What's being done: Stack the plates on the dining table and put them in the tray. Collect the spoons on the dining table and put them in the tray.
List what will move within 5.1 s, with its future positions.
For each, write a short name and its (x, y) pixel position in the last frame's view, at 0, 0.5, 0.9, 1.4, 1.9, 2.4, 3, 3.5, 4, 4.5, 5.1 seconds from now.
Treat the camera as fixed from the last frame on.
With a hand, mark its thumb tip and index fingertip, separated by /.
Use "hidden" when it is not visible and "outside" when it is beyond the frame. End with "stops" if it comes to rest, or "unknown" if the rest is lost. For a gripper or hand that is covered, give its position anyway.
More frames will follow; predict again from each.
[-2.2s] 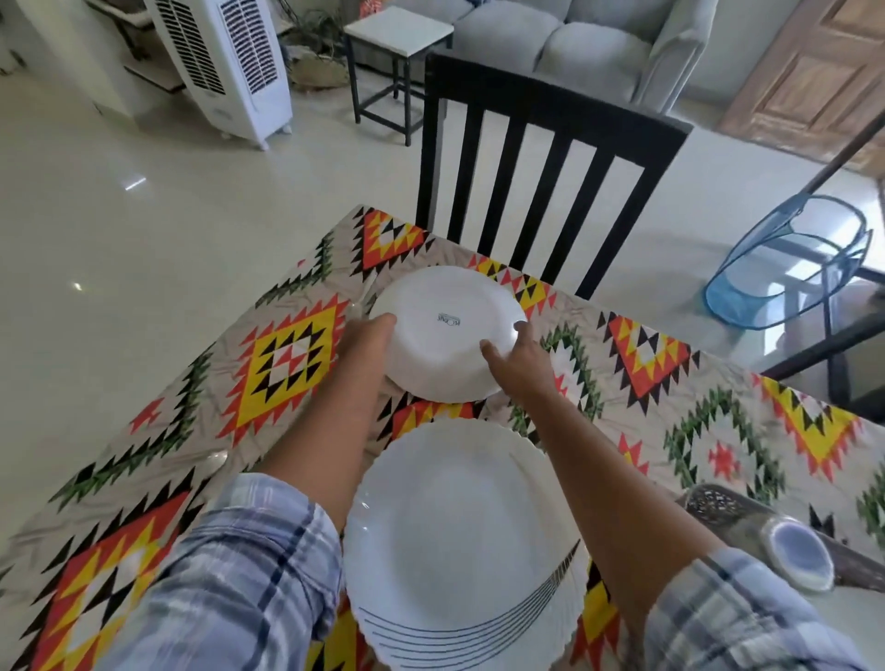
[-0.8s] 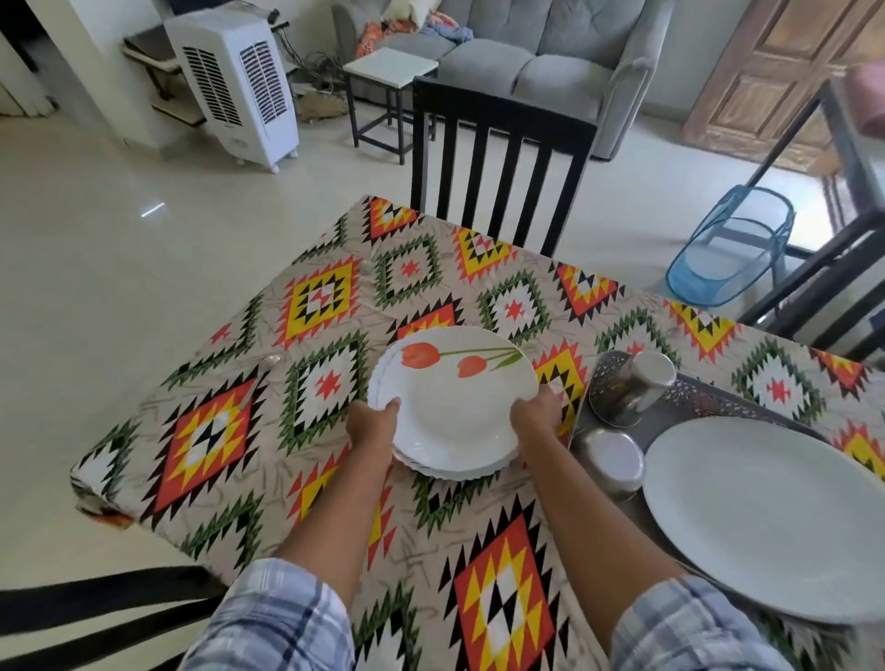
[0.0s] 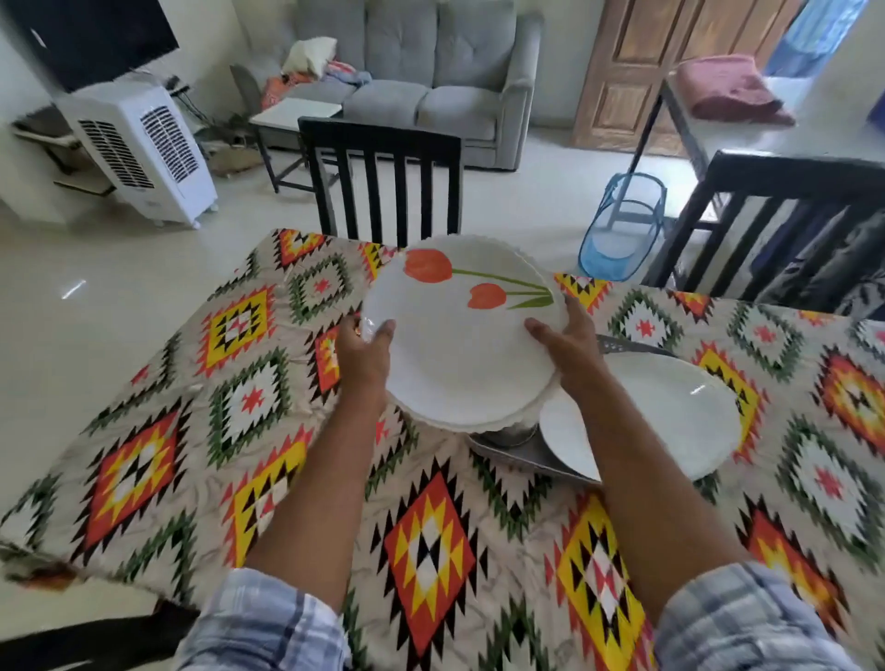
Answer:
white plate with tulip print: (463, 329) (663, 400) (635, 413) (605, 406) stops
white plate with black stripes: (467, 426) (631, 454) (600, 473) (564, 450) (533, 429) stops
steel spoon: hidden outside outside outside outside outside (878, 426) outside hidden hidden hidden
steel spoon: hidden outside outside outside outside outside outside (854, 375) (760, 375) hidden hidden
bunch of steel spoons: hidden hidden hidden hidden hidden hidden hidden hidden (750, 371) (397, 395) (185, 429)
left hand: (392, 323)/(372, 322) (604, 420)/(581, 406) (646, 444)/(633, 437) (801, 444)/(795, 436) outside outside (843, 431)/(846, 426) (841, 427)/(855, 419) (766, 362)/(777, 362) (407, 390)/(405, 386) (191, 432)/(191, 423)
right hand: (522, 323)/(541, 302) (772, 412)/(769, 387) (739, 417)/(749, 403) (832, 450)/(828, 440) outside outside outside outside (764, 359)/(768, 361) (403, 381)/(407, 382) (221, 384)/(206, 377)

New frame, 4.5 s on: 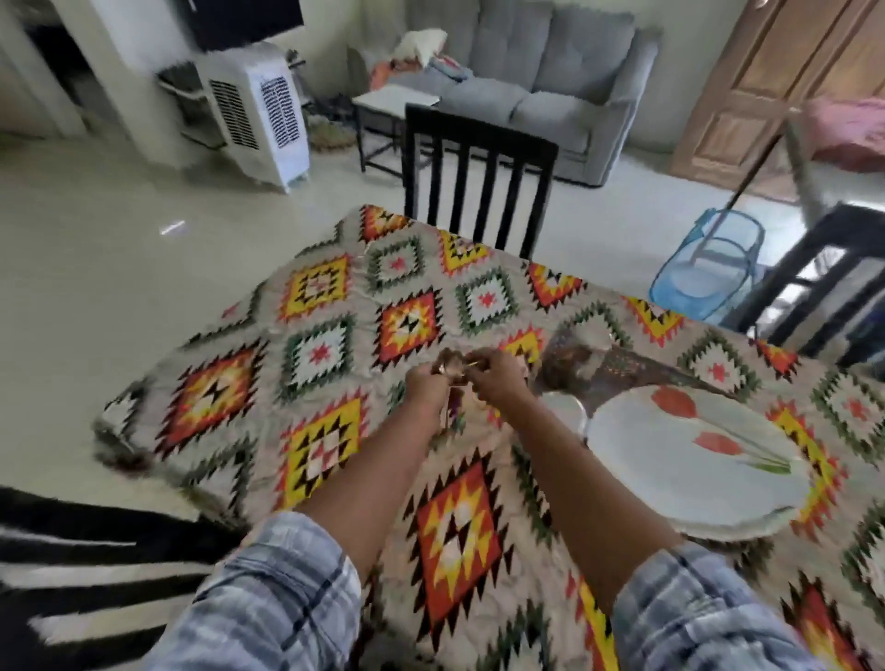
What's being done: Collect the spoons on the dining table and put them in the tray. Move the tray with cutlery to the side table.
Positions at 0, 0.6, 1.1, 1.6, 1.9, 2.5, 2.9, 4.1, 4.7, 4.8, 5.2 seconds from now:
white plate with tulip print: (696, 457) (696, 457) (696, 457) (696, 457) (696, 457) (696, 457) (696, 457) (696, 457) (680, 452) (679, 453) (628, 428)
white plate with black stripes: (719, 533) (719, 533) (719, 533) (719, 533) (719, 533) (719, 533) (719, 533) (719, 533) (704, 525) (706, 530) (665, 524)
gray perforated tray: (643, 422) (643, 422) (643, 422) (643, 422) (643, 422) (643, 422) (643, 422) (617, 429) (629, 433) (627, 435) (574, 414)
steel spoon: hidden (264, 330) (282, 315) hidden hidden hidden hidden hidden hidden hidden hidden
steel spoon: hidden hidden (354, 247) (354, 247) (359, 266) (369, 312) hidden hidden hidden hidden hidden
bunch of steel spoons: (451, 376) (257, 365) (272, 316) (341, 299) (342, 304) (364, 329) (422, 379) (554, 455) (550, 456) (548, 460) (491, 458)
left hand: (462, 374)/(461, 369) (262, 369)/(263, 361) (272, 327)/(279, 322) (343, 299)/(348, 298) (345, 305)/(349, 301) (369, 325)/(364, 324) (420, 377)/(424, 375) (536, 391)/(524, 378) (557, 381)/(537, 374) (549, 378)/(534, 378) (477, 367)/(471, 366)
right hand: (459, 364)/(462, 366) (294, 333)/(282, 324) (298, 311)/(297, 312) (366, 268)/(353, 256) (366, 268)/(360, 268) (369, 321)/(366, 325) (421, 361)/(407, 367) (695, 412)/(701, 391) (806, 448)/(750, 459) (808, 449)/(757, 457) (752, 411)/(707, 430)

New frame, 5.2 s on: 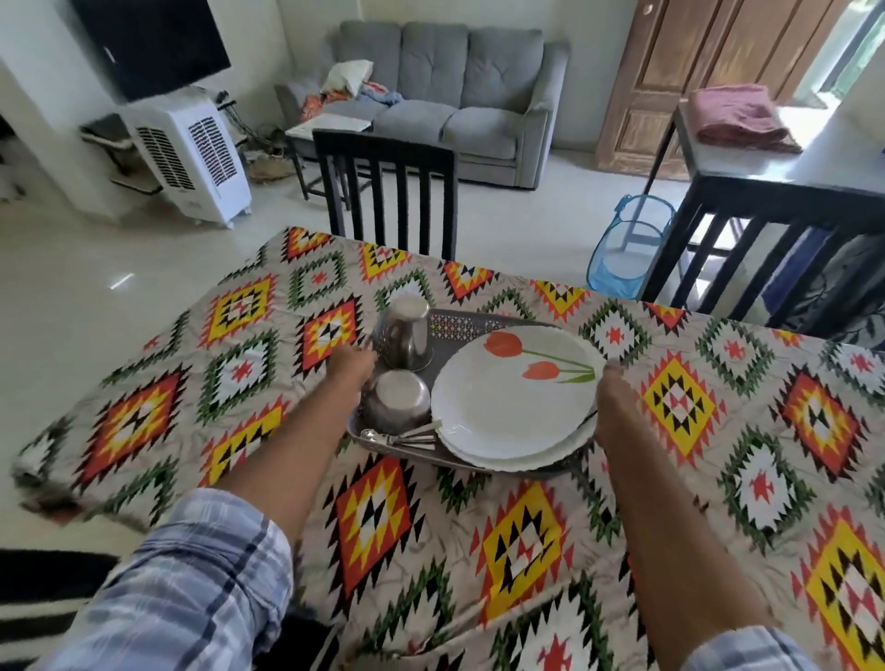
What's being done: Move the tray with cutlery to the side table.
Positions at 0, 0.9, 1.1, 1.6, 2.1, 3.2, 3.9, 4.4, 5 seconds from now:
white plate with tulip print: (517, 392) (71, 360) (60, 337) (70, 292) (90, 255) (264, 122) (391, 98) (472, 109) (582, 117)
white plate with black stripes: (523, 462) outside outside outside outside (209, 135) (347, 105) (437, 118) (548, 125)
gray perforated tray: (477, 389) (125, 354) (118, 338) (123, 309) (176, 276) (321, 157) (431, 137) (496, 140) (593, 143)
bunch of steel spoons: (398, 439) outside outside outside outside (200, 126) (348, 98) (441, 110) (551, 121)
left hand: (374, 356)/(371, 357) outside outside outside outside (207, 73)/(213, 82) (364, 53)/(367, 61) (461, 55)/(462, 63) (583, 70)/(582, 77)
right hand: (612, 358)/(585, 383) (112, 300)/(85, 325) (87, 266)/(121, 291) (88, 229)/(119, 258) (70, 213)/(84, 230) (262, 93)/(280, 110) unknown

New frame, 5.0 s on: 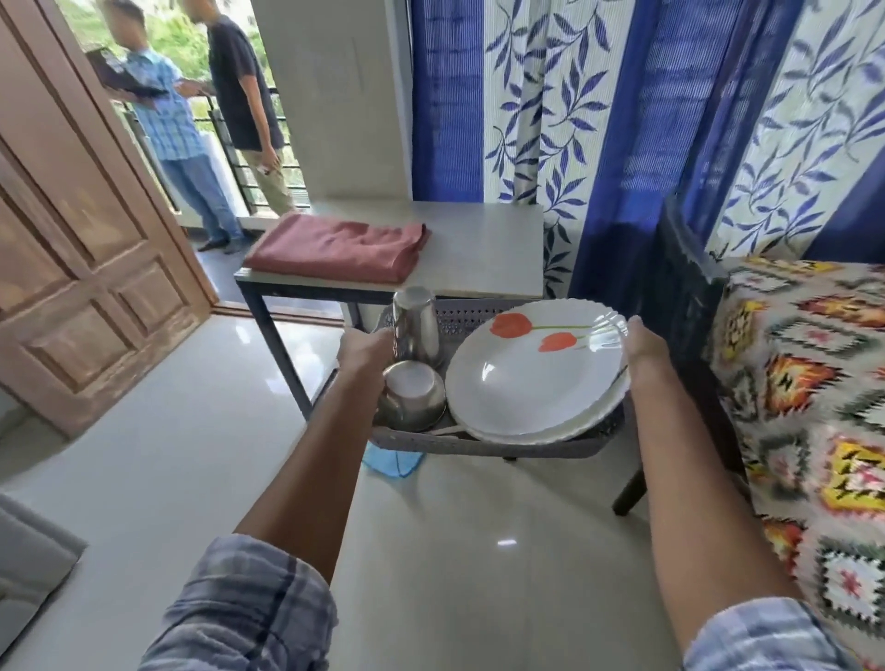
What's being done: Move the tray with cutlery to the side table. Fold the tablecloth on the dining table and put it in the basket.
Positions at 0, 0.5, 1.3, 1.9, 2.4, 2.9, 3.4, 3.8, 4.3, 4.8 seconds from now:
white plate with tulip print: (536, 367) (509, 257) (510, 200) (512, 205) (507, 199) (507, 199) (507, 199) hidden hidden hidden
white plate with black stripes: (574, 429) (523, 294) (519, 222) (518, 227) (503, 210) hidden hidden hidden hidden hidden
gray perforated tray: (495, 376) (484, 270) (493, 212) stops
bunch of steel spoons: (442, 432) (443, 294) (457, 220) (459, 221) hidden hidden hidden hidden hidden hidden
left hand: (392, 329)/(383, 339) (418, 228)/(416, 235) (451, 183)/(442, 195) (454, 195)/(444, 200) (482, 206)/(481, 197) (501, 225)/(503, 217) (608, 334)/(623, 323) outside unknown
right hand: (628, 320)/(614, 334) (573, 221)/(575, 239) (551, 176)/(550, 191) (552, 182)/(550, 197) (516, 185)/(521, 180) (512, 232)/(523, 224) (623, 355)/(645, 352) outside unknown

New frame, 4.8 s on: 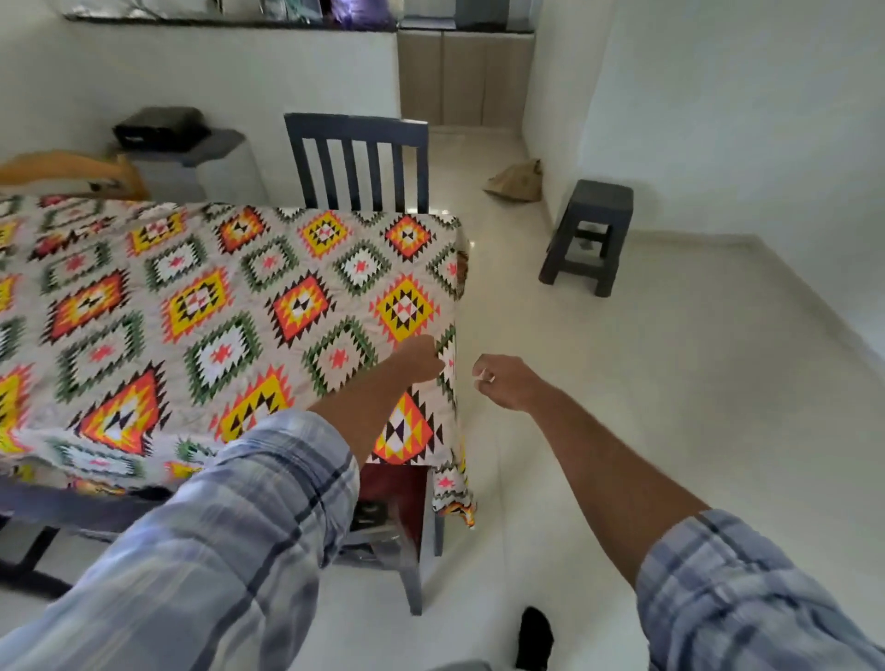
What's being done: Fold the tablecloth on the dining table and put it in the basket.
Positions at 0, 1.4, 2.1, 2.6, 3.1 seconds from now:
patterned tablecloth: (207, 325) (211, 340) (213, 366) (202, 350) (178, 348)
left hand: (437, 360)/(428, 349) (398, 275)/(370, 273) (394, 283)/(357, 284) (360, 282)/(322, 281) (361, 312)/(339, 315)
right hand: (478, 383)/(477, 378) (405, 281)/(376, 267) (346, 281)/(326, 281) (388, 256)/(374, 263) (332, 260)/(317, 264)

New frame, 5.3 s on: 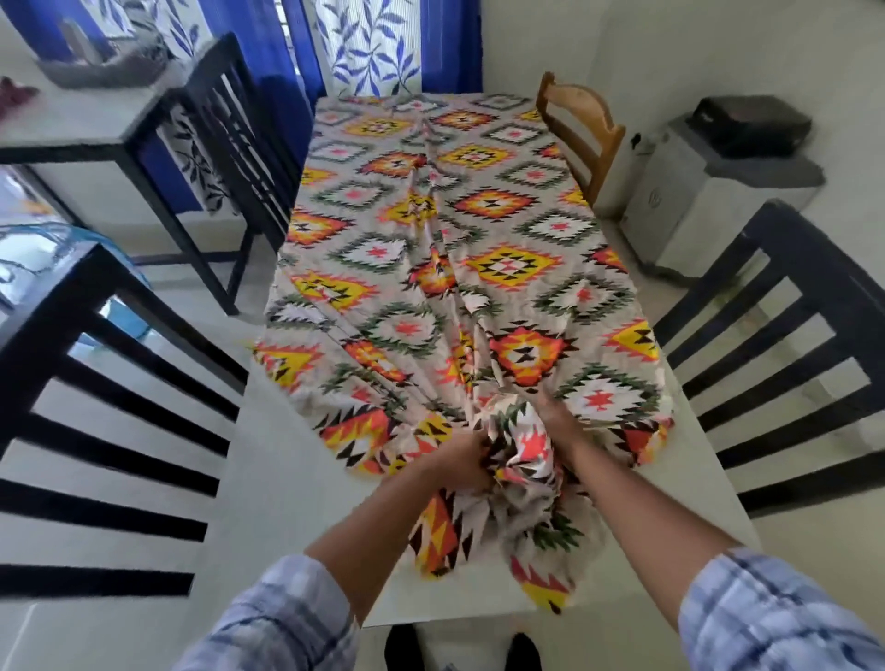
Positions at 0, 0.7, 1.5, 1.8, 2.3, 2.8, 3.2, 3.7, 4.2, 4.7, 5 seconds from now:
patterned tablecloth: (449, 284) (441, 305) (449, 311) (449, 315) (432, 285) (441, 297) (452, 293) (450, 311) (434, 300) (442, 324) (442, 350)
left hand: (484, 479)/(486, 448) (502, 506)/(501, 460) (450, 459)/(463, 391) (472, 469)/(477, 424) (457, 370)/(467, 317) (441, 422)/(418, 375) (523, 398)/(515, 384) (481, 461)/(498, 419) (432, 398)/(421, 356) (501, 443)/(496, 391) (407, 411)/(372, 381)
right hand: (516, 413)/(527, 401) (508, 427)/(520, 418) (516, 481)/(509, 459) (524, 462)/(510, 420) (565, 313)/(585, 299) (528, 432)/(509, 359) (520, 378)/(529, 338) (532, 412)/(527, 349) (471, 399)/(465, 384) (521, 408)/(523, 362) (509, 450)/(502, 421)

